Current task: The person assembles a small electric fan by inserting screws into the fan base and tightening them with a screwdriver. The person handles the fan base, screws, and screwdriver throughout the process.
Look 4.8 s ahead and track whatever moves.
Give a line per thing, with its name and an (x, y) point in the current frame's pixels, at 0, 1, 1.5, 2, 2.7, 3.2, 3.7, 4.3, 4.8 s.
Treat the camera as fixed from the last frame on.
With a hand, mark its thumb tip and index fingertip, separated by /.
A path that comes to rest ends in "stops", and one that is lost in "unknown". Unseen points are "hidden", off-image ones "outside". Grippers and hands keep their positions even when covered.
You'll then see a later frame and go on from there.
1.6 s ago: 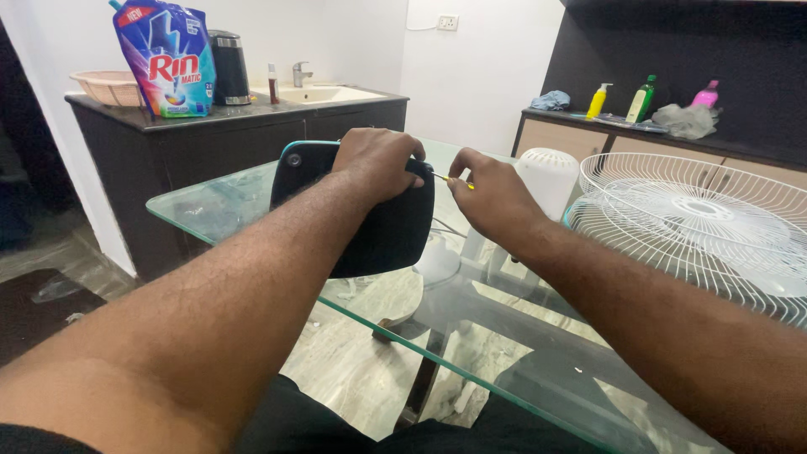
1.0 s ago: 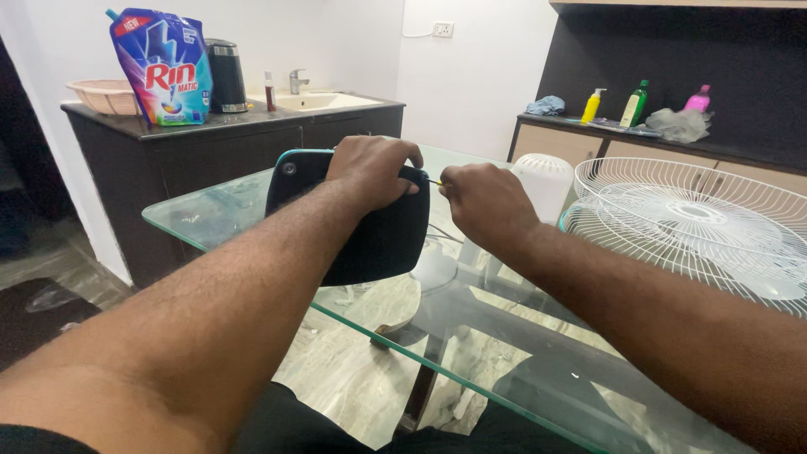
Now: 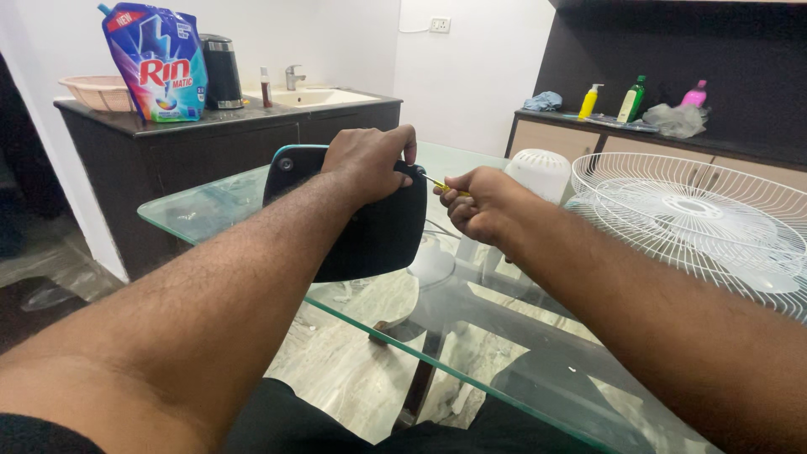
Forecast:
black and teal fan base: (356, 223) (358, 216) (349, 211) (352, 210) (357, 211) (379, 211) (391, 209) stops
yellow screwdriver: (451, 190) (475, 256) (478, 276) (480, 273) (497, 283) stops
small black rubber foot with screw: hidden hidden hidden hidden (510, 261) (510, 261) (510, 261) (513, 259) (476, 256)
left hand: (408, 182)/(403, 161) (355, 179)/(362, 143) (319, 234)/(288, 202) (316, 243)/(295, 230) (321, 246)/(297, 234) (346, 248)/(328, 239) (352, 245)/(339, 233) (356, 241)/(345, 230) (360, 240)/(353, 232)
right hand: (451, 181)/(440, 190) (482, 258)/(480, 243) (493, 275)/(488, 262) (494, 271)/(495, 263) (524, 257)/(527, 247) (516, 267)/(510, 253) (514, 269)/(509, 257) (515, 265)/(510, 259) (512, 258)/(513, 256)

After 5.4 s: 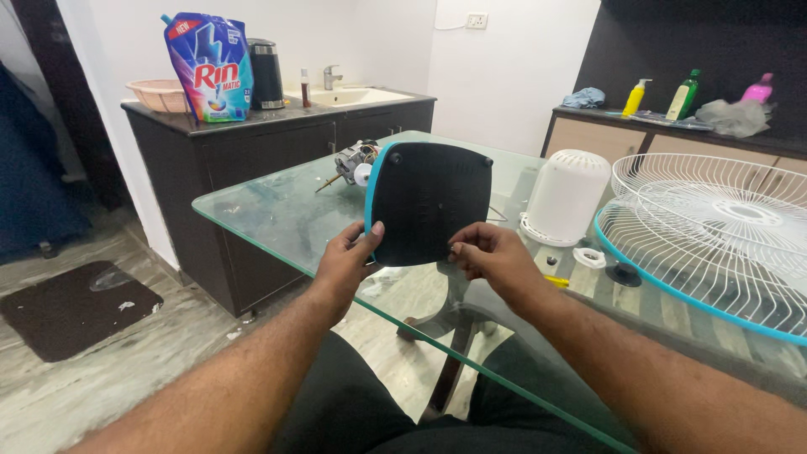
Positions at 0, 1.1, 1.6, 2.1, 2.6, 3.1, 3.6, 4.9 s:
black and teal fan base: (429, 203) (429, 202) (432, 191) (432, 160) (435, 146) (438, 146) (440, 147) (445, 154)
small black rubber foot with screw: (451, 248) (453, 255) (444, 263) (443, 234) (417, 211) (403, 212) (408, 212) (411, 217)
left hand: (378, 223)/(380, 225) (387, 226)/(382, 228) (395, 203)/(388, 206) (393, 174)/(390, 178) (388, 158)/(395, 173) (391, 158)/(401, 175) (393, 159)/(400, 178) (400, 170)/(409, 185)
right hand: (457, 247)/(452, 244) (461, 251)/(453, 254) (453, 259)/(450, 261) (447, 231)/(441, 233) (420, 211)/(415, 209) (410, 210)/(404, 208) (417, 210)/(411, 203) (415, 213)/(417, 212)

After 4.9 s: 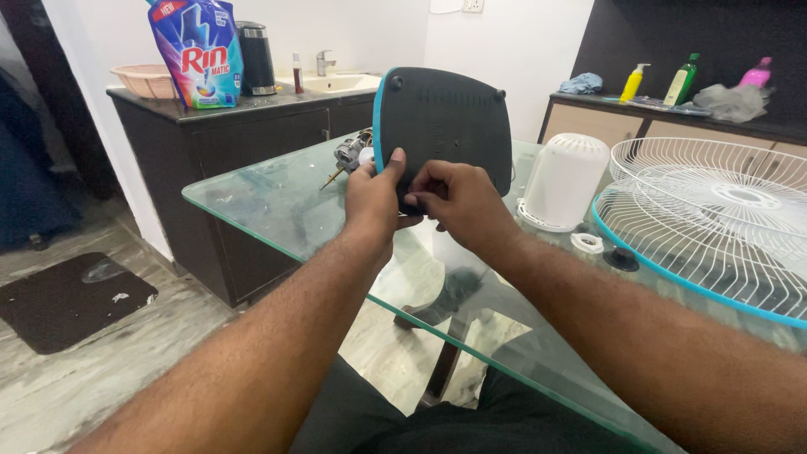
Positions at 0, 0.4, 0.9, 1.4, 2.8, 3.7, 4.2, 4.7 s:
black and teal fan base: (443, 136) (449, 152) (446, 158) (447, 153) (447, 163) (452, 185) stops
yellow screwdriver: (544, 265) (544, 265) (544, 265) (544, 265) (544, 265) (519, 258) (459, 263) (461, 262)
small black rubber foot with screw: (407, 202) (414, 219) (412, 226) (413, 219) (413, 225) (417, 241) stops
left hand: (397, 152)/(405, 169) (410, 173)/(411, 186) (405, 179)/(405, 195) (405, 173)/(408, 190) (405, 179)/(405, 194) (416, 202)/(411, 203) (419, 208)/(411, 204) (419, 210)/(412, 204)
right hand: (412, 197)/(414, 196) (418, 214)/(420, 216) (412, 221)/(416, 234) (414, 215)/(411, 208) (413, 219)/(408, 233) (525, 261)/(525, 255) (462, 265)/(467, 267) (464, 266)/(468, 266)

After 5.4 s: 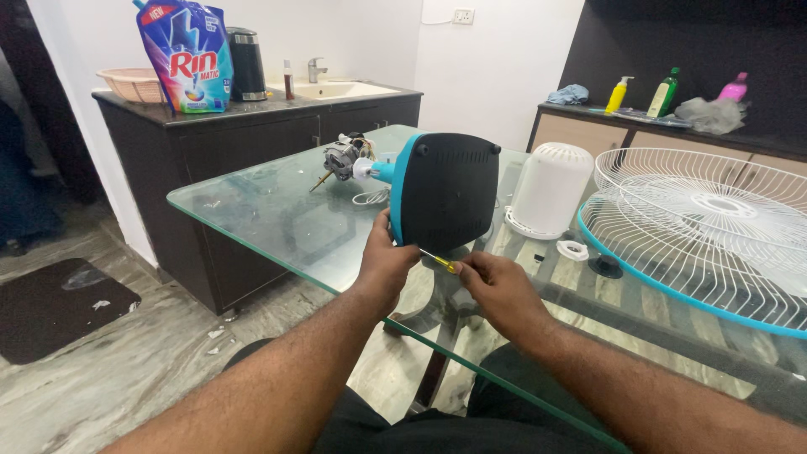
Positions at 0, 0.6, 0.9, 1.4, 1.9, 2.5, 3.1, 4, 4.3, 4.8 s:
left hand: (420, 254)/(402, 210) (418, 256)/(400, 209) (418, 255)/(400, 208) (416, 256)/(399, 209) (416, 254)/(400, 208) (412, 235)/(402, 208) (405, 218)/(404, 209) stops
right hand: (457, 265)/(456, 278) (455, 270)/(456, 274) (457, 261)/(458, 277) (457, 264)/(461, 274) (458, 272)/(459, 276) (455, 274)/(463, 268) (457, 263)/(453, 281) (450, 269)/(462, 262) (459, 272)/(463, 270) (457, 257)/(451, 282)

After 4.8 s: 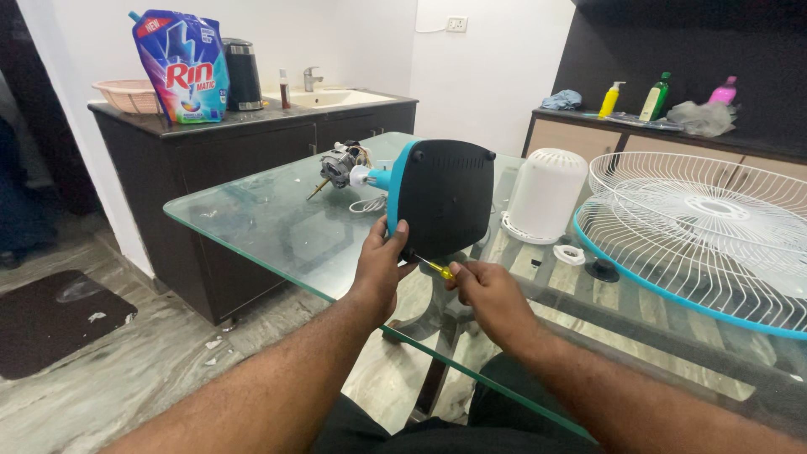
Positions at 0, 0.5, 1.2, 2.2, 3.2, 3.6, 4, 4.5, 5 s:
right hand: (455, 265)/(450, 290) (449, 275)/(452, 281) (445, 277)/(454, 277) (444, 278)/(452, 276) (444, 271)/(451, 280) (447, 270)/(451, 281) (443, 277)/(452, 272) stops

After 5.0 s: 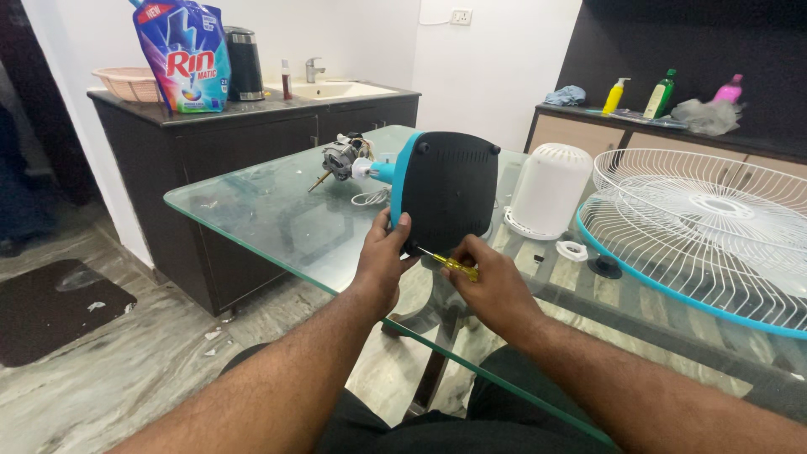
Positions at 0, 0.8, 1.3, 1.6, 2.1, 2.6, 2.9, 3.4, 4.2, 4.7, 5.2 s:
right hand: (445, 270)/(455, 264) (448, 259)/(448, 273) (445, 265)/(446, 264) (438, 268)/(443, 268) (441, 259)/(444, 272) (446, 259)/(448, 266) (441, 251)/(445, 262) (438, 254)/(442, 269) (434, 269)/(441, 265) (431, 262)/(442, 266) (435, 263)/(432, 268)

